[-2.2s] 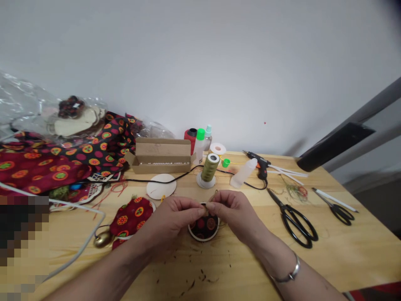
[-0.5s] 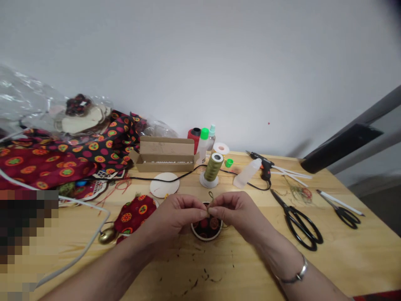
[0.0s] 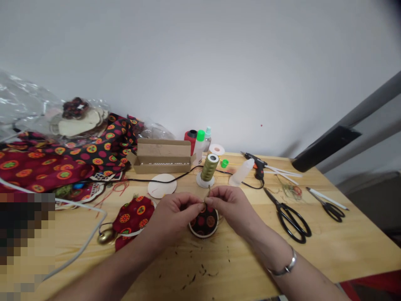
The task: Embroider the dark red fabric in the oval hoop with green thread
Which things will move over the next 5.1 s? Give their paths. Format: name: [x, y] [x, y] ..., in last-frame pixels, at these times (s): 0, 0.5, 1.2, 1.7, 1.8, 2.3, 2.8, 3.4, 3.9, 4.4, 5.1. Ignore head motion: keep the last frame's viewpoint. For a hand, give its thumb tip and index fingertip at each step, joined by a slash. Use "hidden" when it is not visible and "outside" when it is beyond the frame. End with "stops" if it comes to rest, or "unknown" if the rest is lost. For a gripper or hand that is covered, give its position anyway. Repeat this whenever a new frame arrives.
length of olive green thread: [206, 201] [205, 192] [204, 195] [203, 196] [204, 196] [204, 195] [205, 195] [204, 195] [206, 194] [209, 194] [209, 190]
left hand: [206, 205]/[206, 210] [199, 187]/[201, 182] [202, 199]/[207, 203] [198, 196]/[202, 200] [199, 196]/[203, 200] [201, 199]/[206, 197] [201, 199]/[205, 201] [200, 198]/[203, 202] [198, 196]/[199, 206] [204, 209]/[211, 213] [204, 214]/[213, 219]
right hand: [204, 200]/[208, 204] [206, 191]/[210, 196] [206, 195]/[208, 200] [206, 195]/[208, 202] [206, 194]/[208, 201] [207, 194]/[209, 201] [206, 195]/[209, 203] [207, 195]/[209, 202] [208, 193]/[210, 199] [210, 191]/[211, 197] [207, 189]/[212, 196]

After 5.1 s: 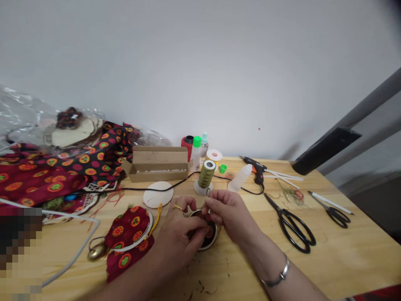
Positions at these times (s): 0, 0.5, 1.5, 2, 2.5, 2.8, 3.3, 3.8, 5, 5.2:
length of olive green thread: [207, 200] [205, 203] [202, 208] [203, 211] [202, 210] [202, 211] [199, 207] [198, 202] [198, 207] [200, 206]
left hand: [202, 225]/[212, 230] [176, 198]/[183, 195] [203, 211]/[205, 222] [204, 214]/[205, 226] [203, 214]/[202, 230] [203, 212]/[200, 227] [199, 207]/[199, 217] [196, 202]/[197, 209] [199, 207]/[200, 208] [202, 211]/[204, 218]
right hand: [204, 199]/[210, 206] [204, 204]/[208, 209] [200, 210]/[205, 217] [200, 211]/[206, 217] [201, 212]/[205, 216] [202, 214]/[203, 214] [201, 213]/[202, 216] [205, 205]/[205, 211] [205, 199]/[201, 206] [201, 204]/[200, 206]

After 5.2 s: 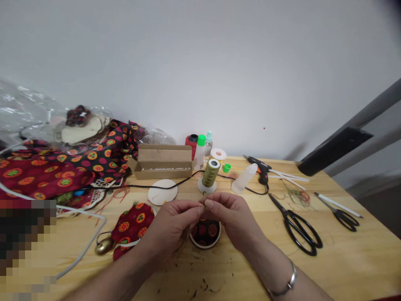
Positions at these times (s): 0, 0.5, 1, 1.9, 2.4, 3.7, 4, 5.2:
length of olive green thread: [204, 204] [209, 209] [208, 208] [206, 207] [207, 207] [218, 201] [214, 197] [207, 206]
left hand: [206, 209]/[208, 216] [210, 214]/[212, 228] [210, 215]/[217, 222] [207, 211]/[205, 222] [207, 211]/[208, 225] [213, 269]/[209, 285] [196, 215]/[202, 229] [206, 212]/[210, 216]
right hand: [205, 202]/[204, 204] [206, 201]/[212, 208] [207, 202]/[213, 211] [205, 208]/[206, 213] [210, 203]/[210, 210] [216, 191]/[219, 198] [215, 193]/[218, 200] [206, 206]/[210, 211]

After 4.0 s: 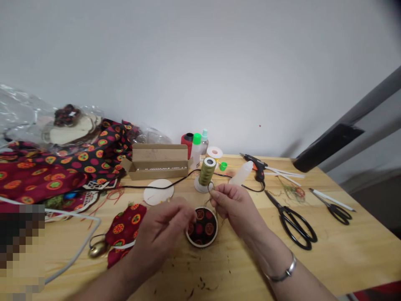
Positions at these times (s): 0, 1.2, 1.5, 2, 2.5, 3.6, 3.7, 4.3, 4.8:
length of olive green thread: [210, 197] [204, 206] [204, 207] [203, 209] [202, 211] [197, 204] [199, 200] [198, 198] [202, 205]
left hand: [192, 216]/[198, 230] [203, 212]/[206, 216] [205, 211]/[206, 216] [206, 212]/[206, 221] [206, 215]/[206, 222] [195, 200]/[196, 205] [194, 198]/[196, 206] [193, 199]/[190, 206] [200, 206]/[199, 217]
right hand: [211, 192]/[215, 200] [202, 206]/[207, 211] [201, 208]/[206, 213] [202, 209]/[207, 211] [201, 208]/[206, 211] [202, 217]/[204, 234] [198, 228]/[202, 245] [217, 214]/[207, 228] [206, 197]/[198, 203]

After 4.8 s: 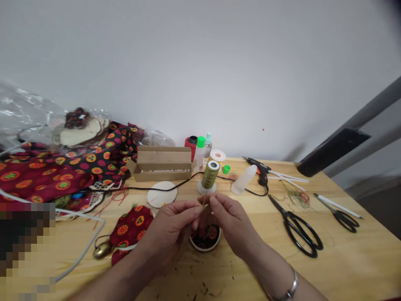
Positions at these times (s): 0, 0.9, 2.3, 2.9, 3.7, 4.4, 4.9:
left hand: [204, 208]/[202, 218] [205, 211]/[202, 224] [203, 207]/[203, 217] [208, 216]/[208, 224] [203, 223]/[208, 220] [193, 206]/[202, 201] [204, 213]/[212, 206]
right hand: [209, 198]/[201, 204] [205, 208]/[208, 213] [210, 203]/[211, 211] [209, 203]/[211, 210] [208, 202]/[210, 210] [209, 203]/[213, 211] [206, 206]/[208, 211]

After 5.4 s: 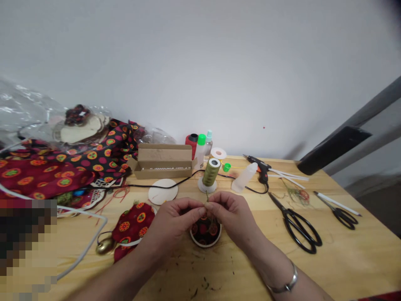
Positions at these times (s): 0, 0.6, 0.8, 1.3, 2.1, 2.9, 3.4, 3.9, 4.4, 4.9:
length of olive green thread: [207, 206] [206, 206] [205, 207] [206, 203] [204, 201] [205, 197] [204, 200] [209, 204] [209, 206] [205, 204]
left hand: [206, 210]/[209, 211] [208, 210]/[209, 212] [209, 209]/[209, 212] [207, 209]/[208, 212] [206, 206]/[205, 212] [199, 198]/[199, 204] [203, 202]/[203, 205] [210, 210]/[211, 212] [210, 211]/[212, 216] [208, 208]/[209, 211]
right hand: [206, 205]/[209, 208] [204, 206]/[208, 208] [204, 203]/[208, 210] [205, 203]/[208, 209] [209, 204]/[204, 204] [199, 228]/[195, 232] [206, 202]/[203, 202] [208, 199]/[207, 201] [209, 201]/[212, 210] [206, 201]/[204, 209]

